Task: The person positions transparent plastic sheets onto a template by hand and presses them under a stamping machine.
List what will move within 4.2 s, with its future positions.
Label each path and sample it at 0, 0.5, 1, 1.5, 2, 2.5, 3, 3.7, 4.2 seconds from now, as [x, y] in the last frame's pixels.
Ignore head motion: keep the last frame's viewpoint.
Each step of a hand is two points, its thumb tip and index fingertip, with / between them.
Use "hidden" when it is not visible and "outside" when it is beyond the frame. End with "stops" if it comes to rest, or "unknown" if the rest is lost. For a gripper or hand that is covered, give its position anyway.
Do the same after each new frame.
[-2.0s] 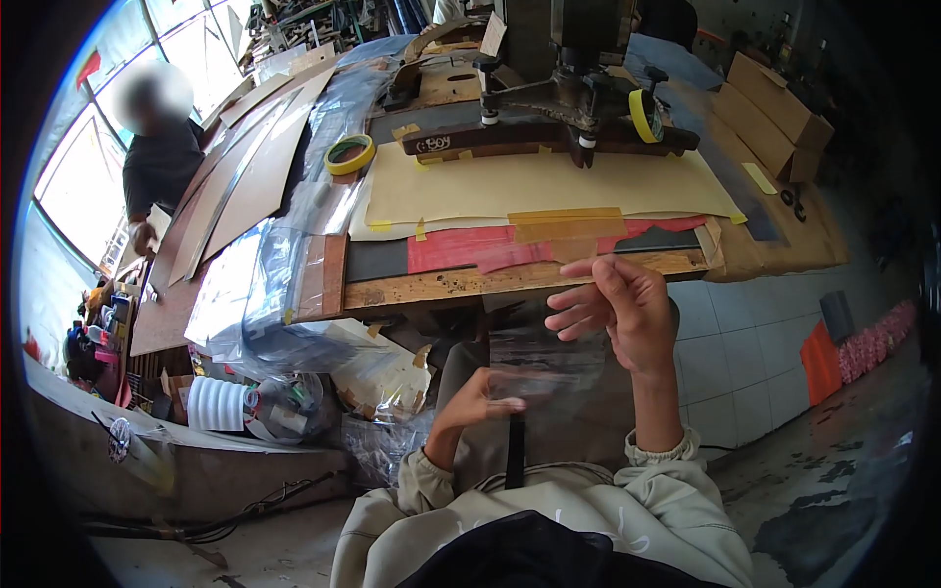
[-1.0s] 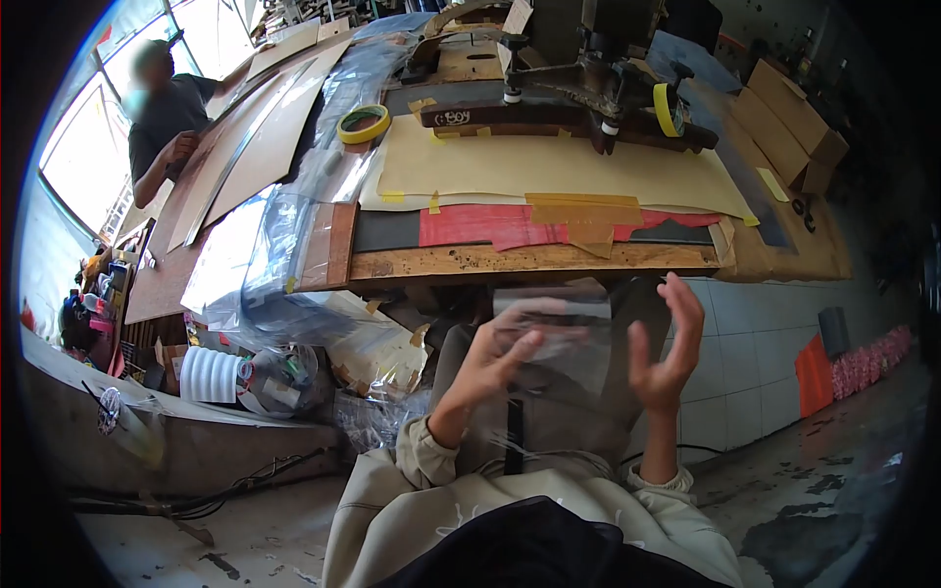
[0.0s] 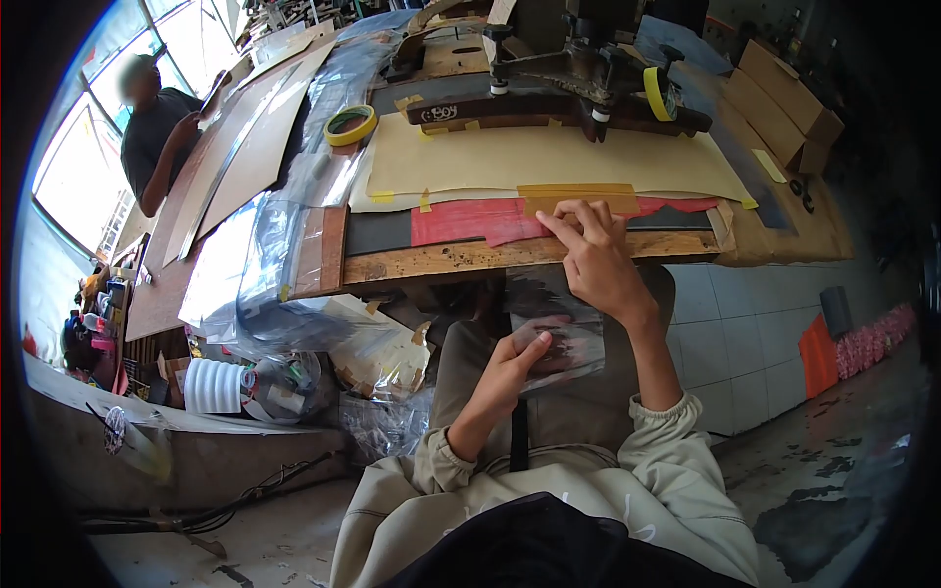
transparent plastic sheet: [557, 301] [557, 303] [555, 312] [548, 312] [545, 315] [543, 321] [535, 307] [531, 300] [541, 234]
left hand: [547, 332]/[567, 323] [548, 333]/[566, 326] [542, 332]/[559, 340] [539, 338]/[551, 346] [543, 343]/[553, 348] [544, 341]/[550, 342] [537, 333]/[549, 320] [535, 314]/[546, 294] [506, 323]/[524, 279]
right hand: [571, 251]/[547, 215] [558, 251]/[554, 239] [535, 258]/[537, 248] [546, 325]/[553, 317] [547, 355]/[552, 348] [559, 363]/[568, 352] [578, 389]/[590, 372] [561, 236]/[569, 240] [557, 166]/[571, 167]

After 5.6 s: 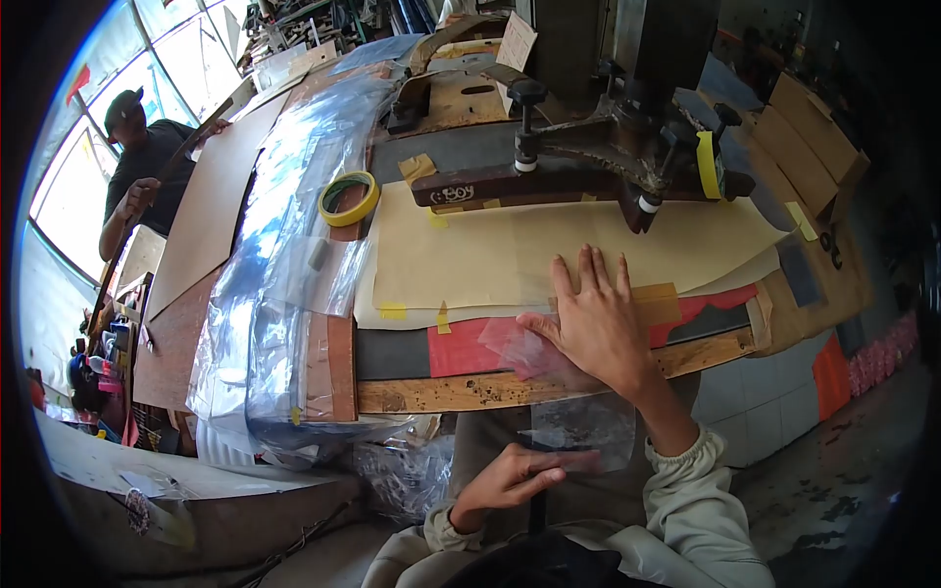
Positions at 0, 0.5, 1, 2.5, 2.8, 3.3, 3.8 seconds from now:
transparent plastic sheet: [566, 353] [566, 353] [565, 348] [568, 345] [570, 335] [564, 331] [554, 339]
left hand: [562, 473]/[586, 449] [564, 457]/[585, 430] [563, 445]/[585, 421] [568, 442]/[590, 419] [568, 444]/[591, 419] [571, 438]/[587, 416] [550, 407]/[567, 422]
right hand: [523, 317]/[565, 254] [514, 298]/[555, 240] [513, 290]/[555, 233] [515, 290]/[557, 230] [516, 289]/[556, 229] [516, 288]/[554, 231] [521, 301]/[546, 236]

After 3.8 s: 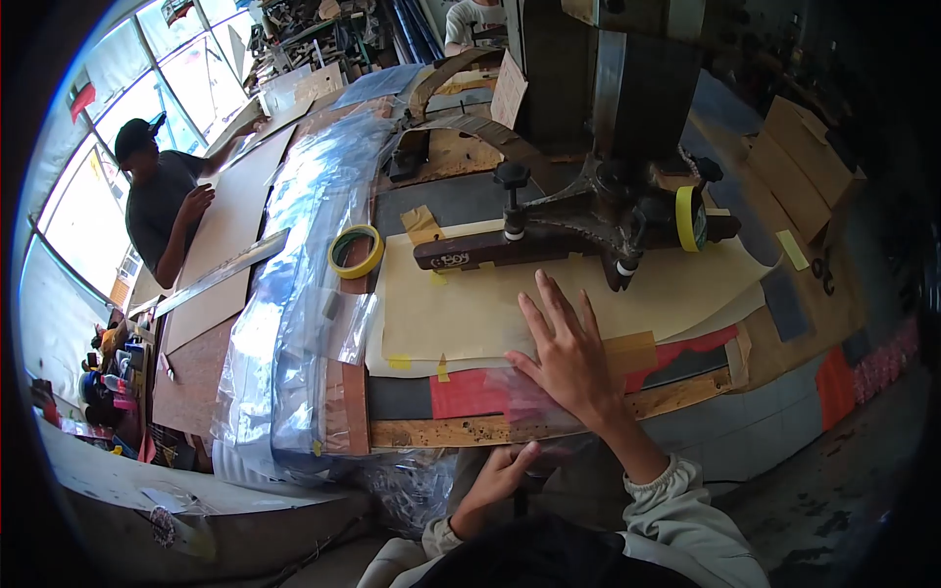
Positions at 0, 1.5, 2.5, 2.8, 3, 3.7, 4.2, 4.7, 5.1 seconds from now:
transparent plastic sheet: [538, 387] [543, 389] [542, 389] [541, 388] [541, 389] [543, 411] [540, 447] [545, 411] [547, 404]
left hand: [536, 443]/[552, 454] [533, 437]/[549, 448] [532, 437]/[546, 455] [534, 436]/[548, 453] [532, 435]/[546, 452] [541, 453]/[554, 464] [542, 506]/[554, 508] [538, 519]/[556, 520] [539, 514]/[560, 504]

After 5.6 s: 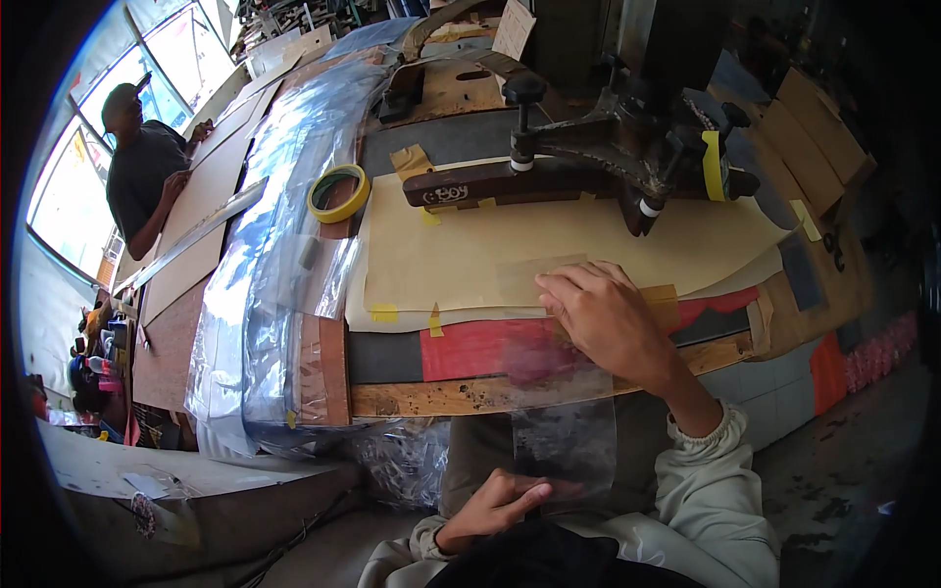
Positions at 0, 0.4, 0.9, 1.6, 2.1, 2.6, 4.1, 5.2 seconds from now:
transparent plastic sheet: [556, 375] [552, 369] [554, 363] [563, 326] [560, 319] stops
left hand: [548, 488]/[564, 488] [548, 485]/[569, 475] [549, 476]/[564, 479] [556, 414]/[581, 426] [556, 407]/[583, 418] [568, 445]/[586, 424] [557, 421]/[576, 414] [559, 417]/[578, 412]
right hand: [543, 308]/[550, 291] [513, 349]/[551, 292] [516, 333]/[551, 278] [519, 269]/[547, 227] [521, 266]/[546, 220] [520, 268]/[548, 222] [511, 267]/[552, 216] [508, 265]/[551, 213]

